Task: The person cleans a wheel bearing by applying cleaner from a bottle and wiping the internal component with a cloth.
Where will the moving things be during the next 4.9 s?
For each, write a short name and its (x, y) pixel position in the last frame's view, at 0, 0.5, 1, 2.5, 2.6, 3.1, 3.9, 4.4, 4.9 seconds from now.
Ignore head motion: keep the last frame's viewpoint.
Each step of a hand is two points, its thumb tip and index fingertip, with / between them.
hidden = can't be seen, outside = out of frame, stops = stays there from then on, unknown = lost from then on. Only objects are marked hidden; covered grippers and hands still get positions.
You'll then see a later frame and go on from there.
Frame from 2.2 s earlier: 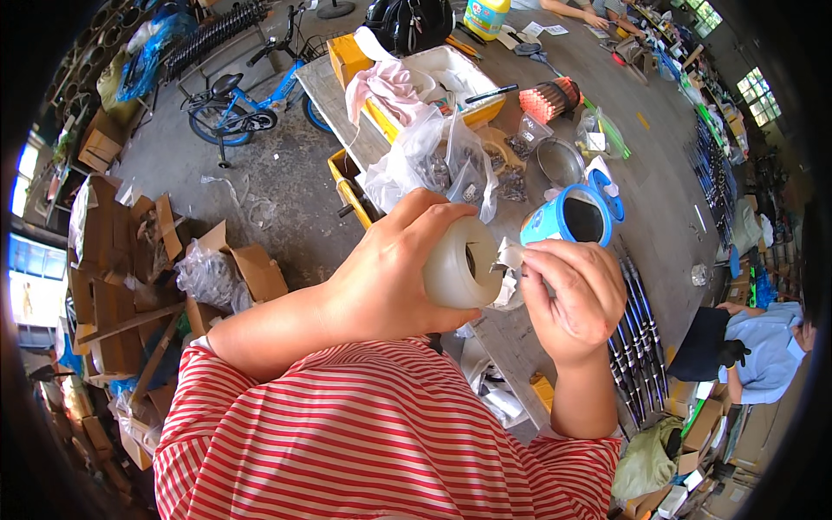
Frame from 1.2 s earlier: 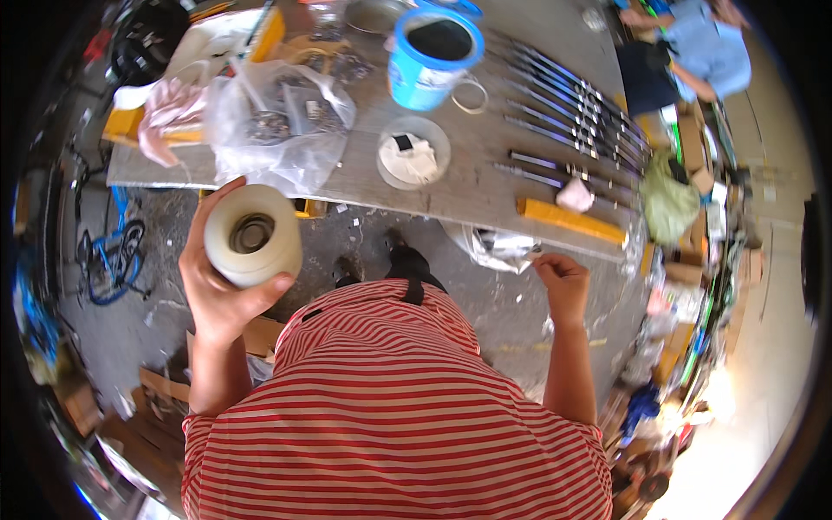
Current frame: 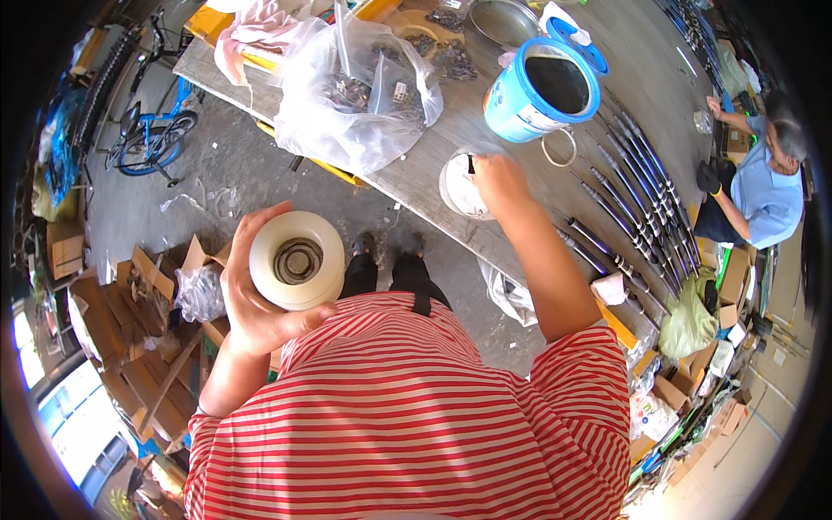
white plastic wheel with bearing: (296, 260) (329, 257) (361, 324) (308, 343) (309, 332) (291, 290) (309, 324) (299, 327) (298, 326)
small black-and-white patch: (472, 164) (488, 176) (414, 271) (330, 298) (331, 301) (287, 351) (309, 336) (290, 343) (273, 352)
left hand: (335, 309)/(284, 208) (363, 310)/(325, 208) (365, 382)/(392, 274) (312, 387)/(340, 298) (315, 379)/(335, 290) (329, 302)/(263, 247) (327, 311)/(280, 304) (331, 317)/(268, 292) (333, 327)/(270, 284)
right hand: (472, 174)/(478, 170) (491, 174)/(493, 167) (447, 266)/(450, 270) (377, 290)/(374, 292) (370, 296)/(363, 296) (339, 365)/(335, 347) (347, 372)/(348, 357) (331, 367)/(328, 345) (318, 356)/(327, 357)

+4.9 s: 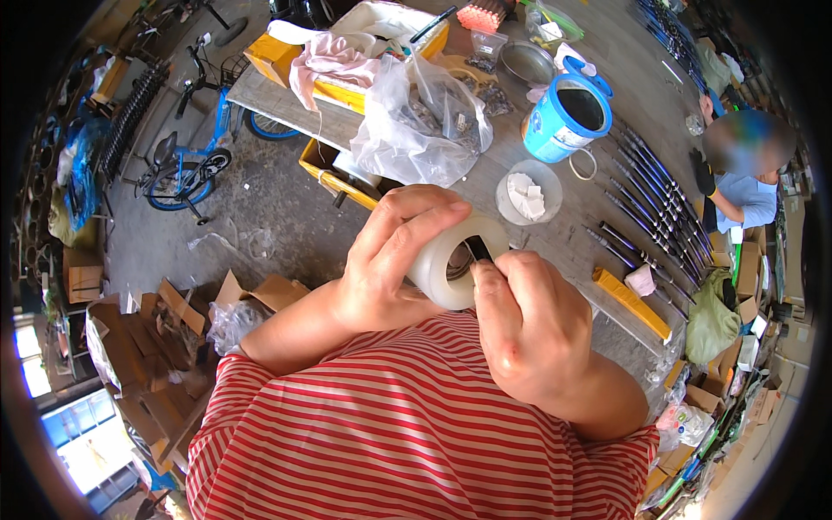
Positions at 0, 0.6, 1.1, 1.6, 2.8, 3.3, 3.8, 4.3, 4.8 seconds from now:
white plastic wheel with bearing: (459, 260) (460, 264) (460, 265) (450, 265) (468, 252) (467, 228) (465, 199) (449, 183) (455, 199)
small black-and-white patch: (477, 248) (480, 253) (480, 251) (466, 251) (484, 241) (499, 208) (501, 173) (566, 158) (570, 355)
left hand: (473, 274)/(465, 204) (472, 279)/(465, 214) (473, 282)/(466, 213) (457, 288)/(466, 202) (465, 309)/(492, 198) (476, 281)/(478, 179) (480, 238)/(465, 147) (470, 217)/(443, 139) (471, 240)/(450, 153)
right hand: (482, 279)/(498, 271) (491, 284)/(499, 273) (492, 272)/(501, 271) (479, 272)/(490, 260) (497, 250)/(502, 244) (507, 221)/(513, 213) (506, 190)/(500, 189) (581, 181)/(579, 183) (574, 358)/(570, 356)

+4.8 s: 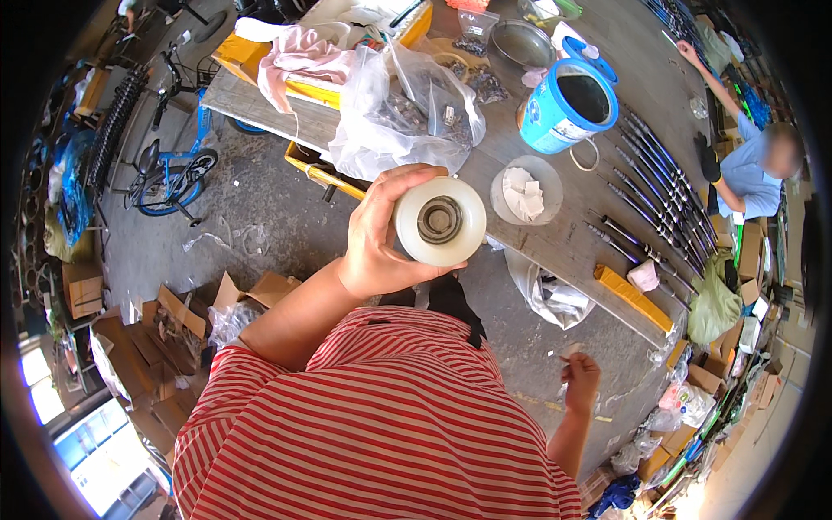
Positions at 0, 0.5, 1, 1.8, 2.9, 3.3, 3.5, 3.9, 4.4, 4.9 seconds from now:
white plastic wheel with bearing: (439, 221) (406, 237) (403, 257) (508, 315) (475, 352) (463, 322) (466, 326) (470, 332) (463, 336) (465, 342)
small white cloth patch: hidden hidden (524, 186) (551, 258) (523, 293) (506, 342) (496, 328) (489, 323) (486, 327) (490, 331)
left hand: (460, 262)/(431, 171) (431, 294)/(394, 184) (441, 309)/(380, 206) (502, 369)/(536, 259) (466, 390)/(513, 312) (469, 347)/(484, 277) (474, 340)/(486, 281) (471, 342)/(493, 297) (467, 338)/(480, 298) (468, 343)/(486, 307)
right hand: (574, 356)/(570, 353) (559, 220)/(562, 220) (533, 193)/(535, 192) (552, 276)/(553, 252) (532, 309)/(540, 302) (525, 362)/(526, 357) (511, 354)/(513, 346) (501, 365)/(510, 360) (496, 359)/(499, 348) (500, 360)/(505, 350)

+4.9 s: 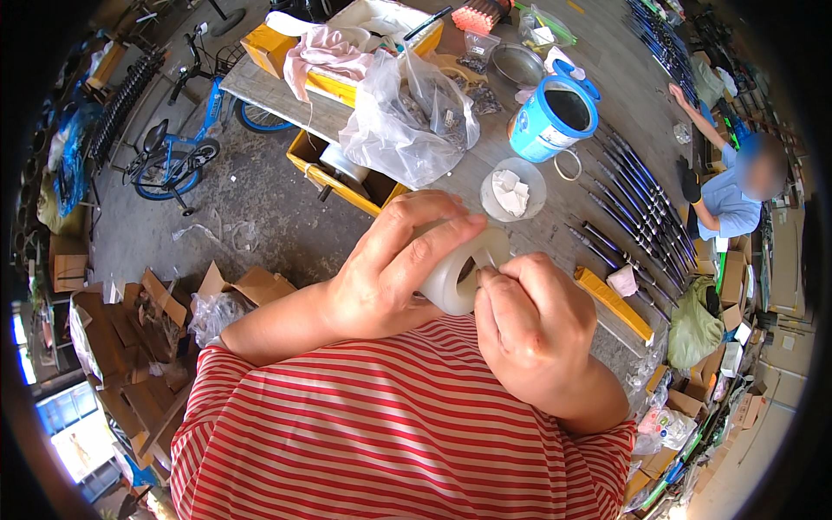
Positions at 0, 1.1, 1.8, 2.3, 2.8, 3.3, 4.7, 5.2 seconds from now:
white plastic wheel with bearing: (462, 269) (452, 264) (433, 273) (435, 253) (421, 244) (435, 243) (381, 223) (413, 249)
small white cloth patch: (484, 260) (469, 250) (444, 260) (451, 236) (452, 230) (458, 227) hidden (450, 234)
left hand: (461, 284)/(482, 220) (462, 313)/(464, 206) (396, 332)/(478, 201) (400, 295)/(449, 203) (354, 237)/(446, 197) (368, 289)/(448, 189) (323, 216)/(402, 180) (352, 215)/(434, 204)
right hand: (492, 290)/(497, 276) (491, 282)/(489, 268) (476, 288)/(477, 279) (476, 251)/(486, 257) (473, 265)/(486, 260) (485, 262)/(492, 251) (452, 255)/(463, 239) (469, 260)/(475, 245)

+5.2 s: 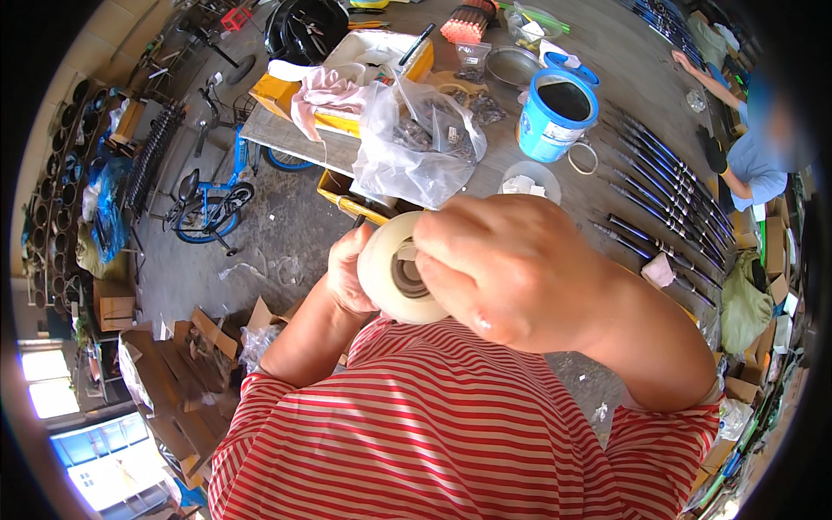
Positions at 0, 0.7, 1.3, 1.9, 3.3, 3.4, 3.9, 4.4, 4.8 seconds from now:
white plastic wheel with bearing: (408, 268) (395, 265) (385, 296) (388, 271) (306, 232) (290, 230) (239, 249) (232, 205) (280, 151)
small white cloth patch: (407, 252) (398, 248) (427, 260) (455, 271) hidden hidden hidden hidden hidden
left hand: (343, 245)/(428, 223) (324, 261)/(413, 211) (345, 246)/(446, 248) (329, 198)/(433, 254) (289, 214)/(348, 229) (284, 217)/(332, 231) (254, 274)/(273, 245) (213, 250)/(249, 207) (283, 170)/(301, 150)
right hand: (430, 274)/(431, 258) (419, 277)/(424, 261) (412, 321)/(420, 304) (481, 270)/(473, 253) (579, 368)/(580, 378) (573, 347)/(576, 358) (556, 193)/(567, 207) (460, 125)/(470, 131) (440, 151)/(450, 158)

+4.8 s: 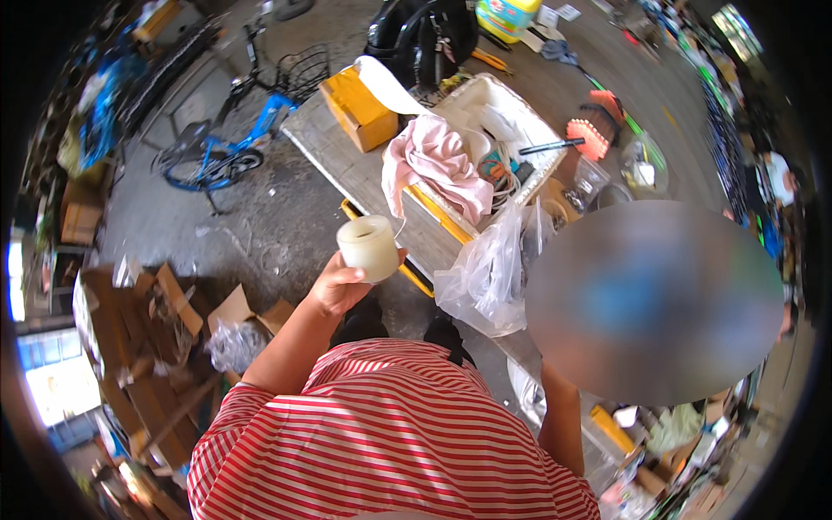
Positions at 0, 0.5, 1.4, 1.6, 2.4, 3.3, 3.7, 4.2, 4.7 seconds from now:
white plastic wheel with bearing: (368, 247) (432, 242) (428, 232) stops
yellow detergent jug with red pump: (507, 16) (507, 16) (510, 4) (520, 19) outside (306, 97) (284, 85) stops
large white cloth: (490, 123) (490, 123) (490, 123) (490, 123) (490, 123) (492, 130) (503, 107) (498, 110) (320, 162)
left hand: (364, 272)/(382, 230) (435, 263)/(433, 219) outside outside outside (274, 71)/(289, 74) (253, 69)/(263, 68) (271, 43)/(271, 34) (332, 148)/(350, 123)
right hand: (545, 331)/(549, 341) (504, 408)/(501, 414) (467, 301)/(461, 314) (407, 358)/(391, 371) (498, 141)/(508, 138) (505, 147)/(505, 146) (551, 107)/(561, 103) (542, 116)/(545, 114) (330, 170)/(343, 155)

